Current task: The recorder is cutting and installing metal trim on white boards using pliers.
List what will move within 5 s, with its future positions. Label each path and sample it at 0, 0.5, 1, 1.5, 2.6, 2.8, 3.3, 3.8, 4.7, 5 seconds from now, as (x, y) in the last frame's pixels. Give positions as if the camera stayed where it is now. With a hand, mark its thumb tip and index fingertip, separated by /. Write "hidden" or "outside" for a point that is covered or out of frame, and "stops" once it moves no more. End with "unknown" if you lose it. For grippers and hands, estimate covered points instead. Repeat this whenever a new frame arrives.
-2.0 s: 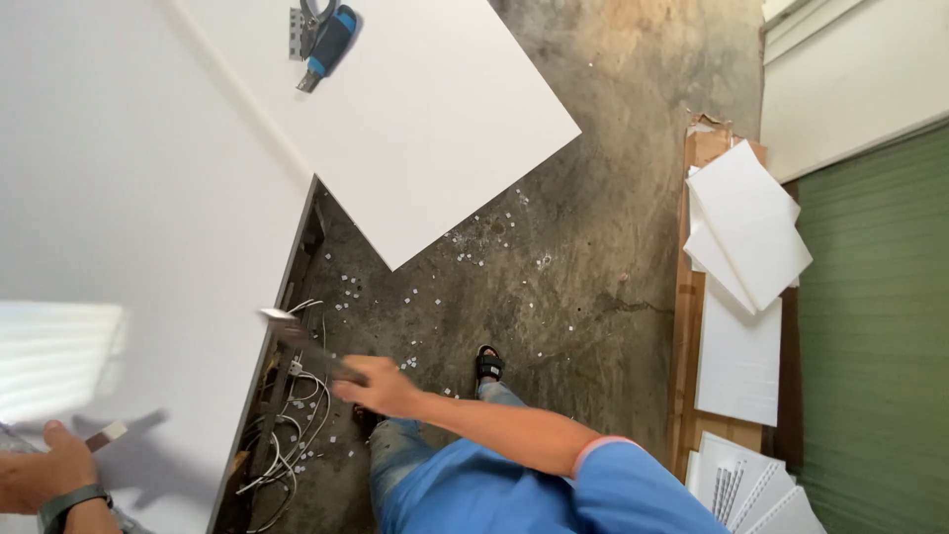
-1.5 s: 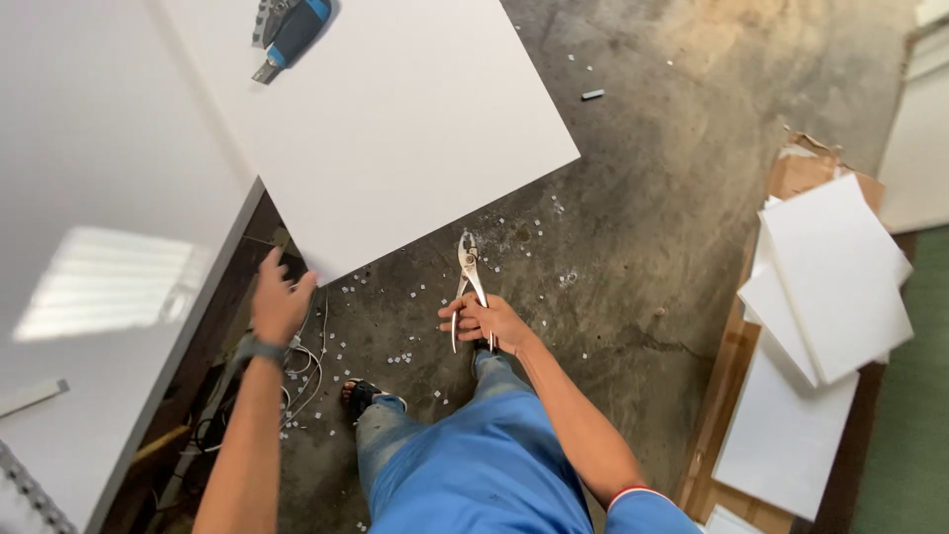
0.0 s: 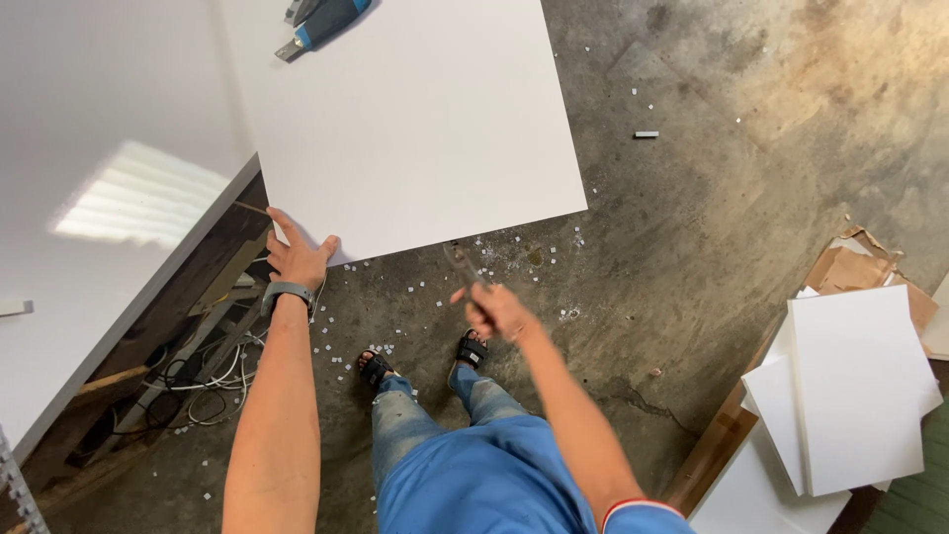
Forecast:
metal slip-joint pliers: (473, 282) (465, 306) (475, 289) (508, 273) (498, 303) (496, 302) (521, 333) (490, 301) (497, 292) (510, 283)
right hand: (472, 283)/(454, 303) (464, 308)/(450, 298) (478, 291)/(458, 280) (500, 276)/(507, 298) (496, 321)/(484, 317) (487, 325)/(474, 317) (515, 383)/(525, 372) (495, 331)/(490, 321) (501, 303)/(499, 298) (515, 259)/(485, 289)

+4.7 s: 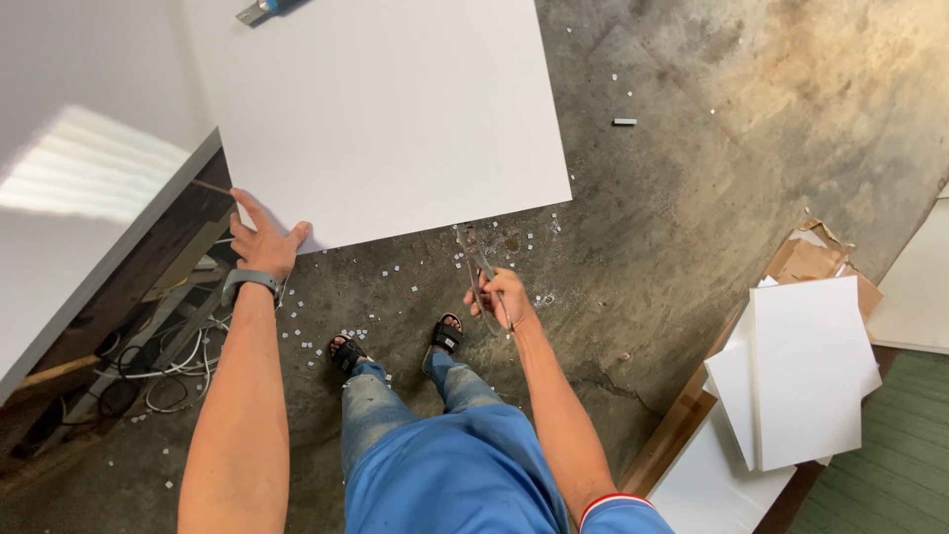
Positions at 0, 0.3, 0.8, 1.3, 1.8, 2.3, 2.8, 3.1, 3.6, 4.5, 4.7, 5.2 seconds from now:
metal slip-joint pliers: (482, 274) (495, 265) (396, 255) (477, 279) (464, 271) (461, 267) (404, 265) (453, 275) (480, 288) (474, 269) (472, 271) (423, 274)
left hand: (308, 227)/(228, 191) (304, 223)/(223, 186) (303, 212)/(222, 173) (296, 208)/(213, 171) (291, 211)/(209, 176) (292, 213)/(209, 177) (285, 214)/(202, 177) (287, 216)/(205, 181) (283, 219)/(200, 185) stops
right hand: (486, 286)/(484, 281) (500, 241)/(470, 271) (424, 243)/(389, 246) (475, 273)/(460, 273) (469, 300)/(450, 265) (457, 283)/(442, 255) (401, 257)/(393, 247) (452, 285)/(435, 283) (478, 300)/(468, 280) (473, 270)/(458, 251) (468, 269)/(453, 254) (426, 251)/(412, 268)

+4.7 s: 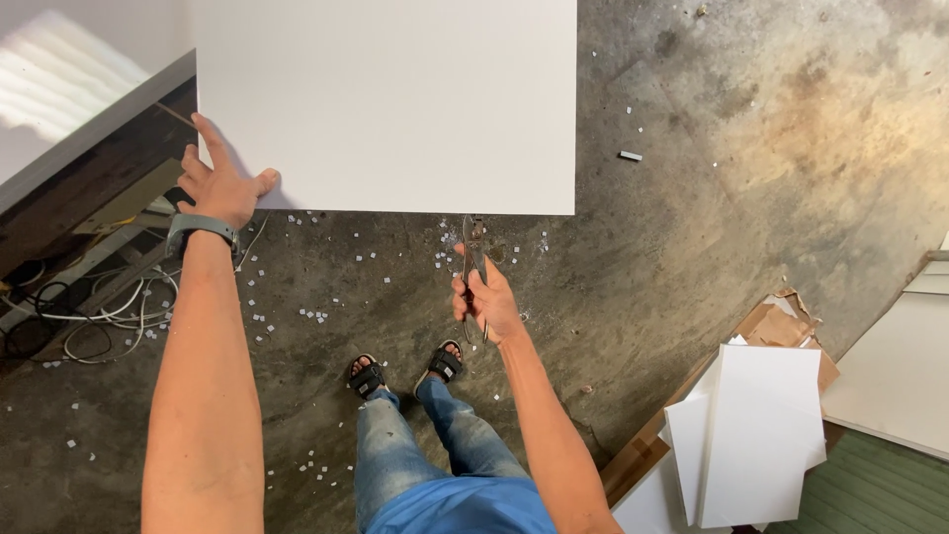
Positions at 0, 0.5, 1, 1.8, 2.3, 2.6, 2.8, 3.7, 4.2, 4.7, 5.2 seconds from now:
metal slip-joint pliers: (474, 270) (422, 263) (493, 284) (497, 268) (497, 267) (525, 259) (493, 267) (494, 276) (506, 275) (519, 265) (446, 253)
right hand: (472, 267)/(457, 248) (431, 240)/(412, 254) (488, 287)/(478, 272) (495, 263)/(472, 257) (494, 257)/(471, 260) (511, 252)/(506, 267) (487, 258)/(476, 273) (492, 281)/(483, 260) (504, 274)/(489, 253) (511, 261)/(498, 276) (454, 232)/(439, 237)

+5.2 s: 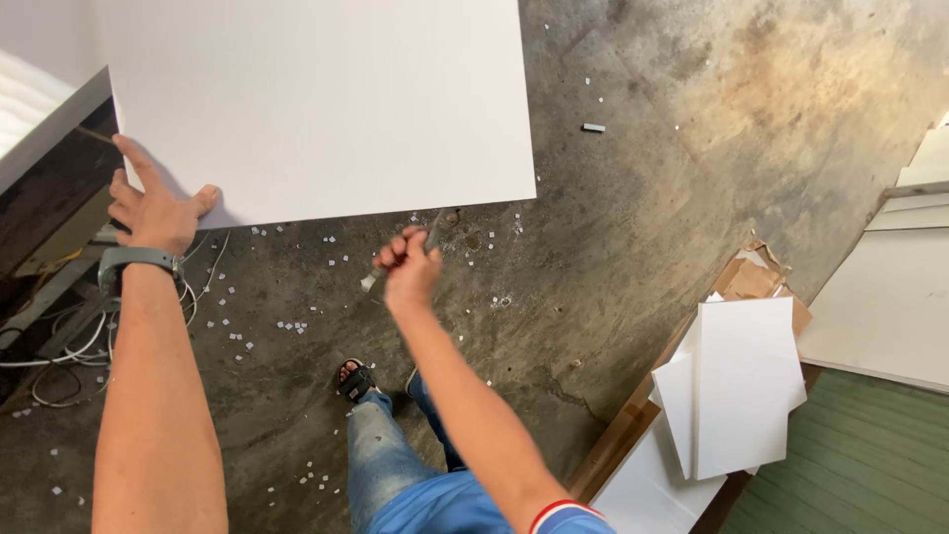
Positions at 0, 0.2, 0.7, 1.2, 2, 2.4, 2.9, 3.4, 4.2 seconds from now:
metal slip-joint pliers: (414, 249) (391, 259) (471, 272) (491, 265) (502, 263) (501, 262) (469, 260) (456, 269) (324, 161)
left hand: (220, 190)/(112, 134) (220, 190)/(111, 132) (222, 189)/(114, 131) (221, 189)/(117, 133) (223, 190)/(118, 133) (222, 189)/(116, 134) (220, 188)/(113, 130) (219, 189)/(111, 131) (278, 208)/(185, 171)
right hand: (419, 226)/(404, 234) (397, 244)/(382, 247) (472, 274)/(458, 254) (493, 263)/(472, 245) (495, 256)/(473, 245) (494, 262)/(474, 247) (461, 244)/(449, 250) (451, 265)/(433, 254) (334, 177)/(339, 131)

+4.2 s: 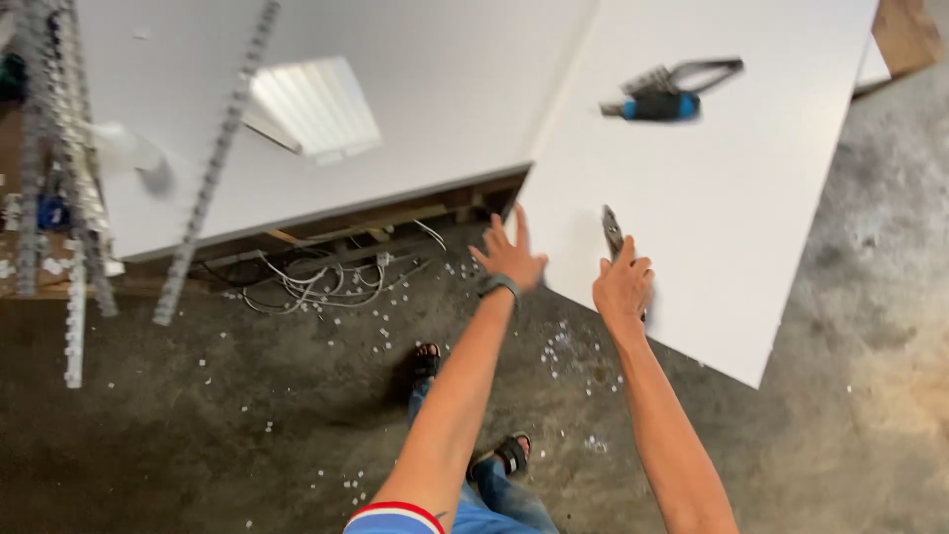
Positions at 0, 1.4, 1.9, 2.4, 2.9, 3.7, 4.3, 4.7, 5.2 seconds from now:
metal slip-joint pliers: (618, 252) (601, 227) stops
long notched metal trim strip: (218, 160) (603, 384) (597, 393) (616, 423) (616, 443) (604, 360) (597, 352) (595, 349) (576, 337)
left hand: (547, 258)/(515, 204) (451, 400)/(454, 381) (458, 353)/(461, 342) (665, 376)/(655, 355) (639, 365)/(635, 370) (467, 290)/(450, 268) (468, 287)/(447, 267) (465, 285)/(445, 267) (476, 273)/(451, 255)
right hand: (605, 263)/(632, 237) (689, 403)/(669, 361) (704, 425)/(698, 424) (683, 438)/(673, 436) (683, 458)/(672, 455) (694, 398)/(681, 391) (680, 386)/(667, 380) (678, 384)/(666, 379) (656, 381)/(661, 375)

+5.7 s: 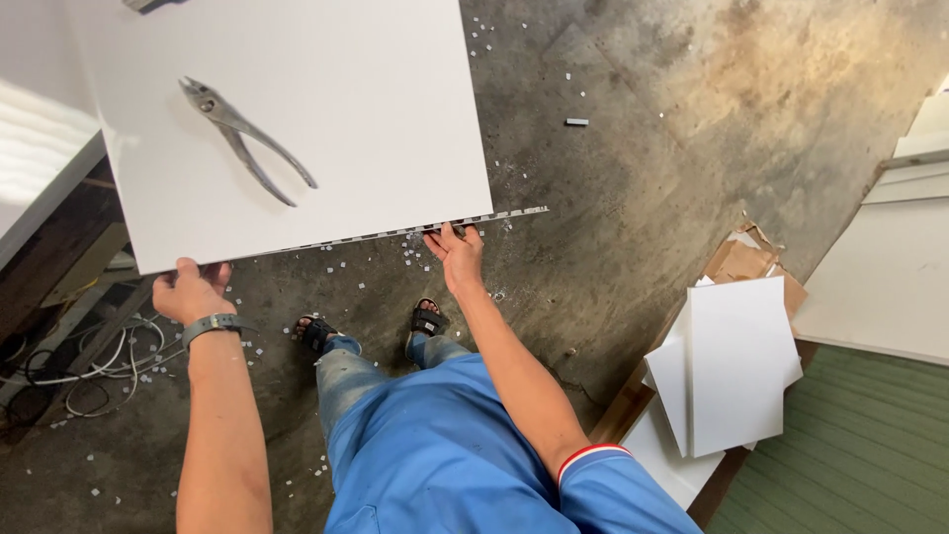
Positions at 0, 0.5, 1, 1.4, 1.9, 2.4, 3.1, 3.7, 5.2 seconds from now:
long notched metal trim strip: (363, 239) (351, 240) (353, 244) (364, 253) (331, 374) (206, 440) (356, 301) (348, 267) (334, 260)
left hand: (180, 258)/(182, 257) (179, 266)/(130, 266) (176, 270)/(133, 266) (184, 282)/(142, 282) (353, 330)/(336, 294) (201, 407)/(197, 373) (206, 348)/(161, 317) (146, 308)/(116, 303) (131, 290)/(109, 293)
right hand: (445, 222)/(444, 220) (467, 221)/(470, 215) (466, 222)/(466, 221) (478, 238)/(472, 229) (388, 288)/(379, 273) (204, 381)/(200, 369) (440, 280)/(433, 272) (464, 239)/(461, 233) (449, 240)/(446, 234)

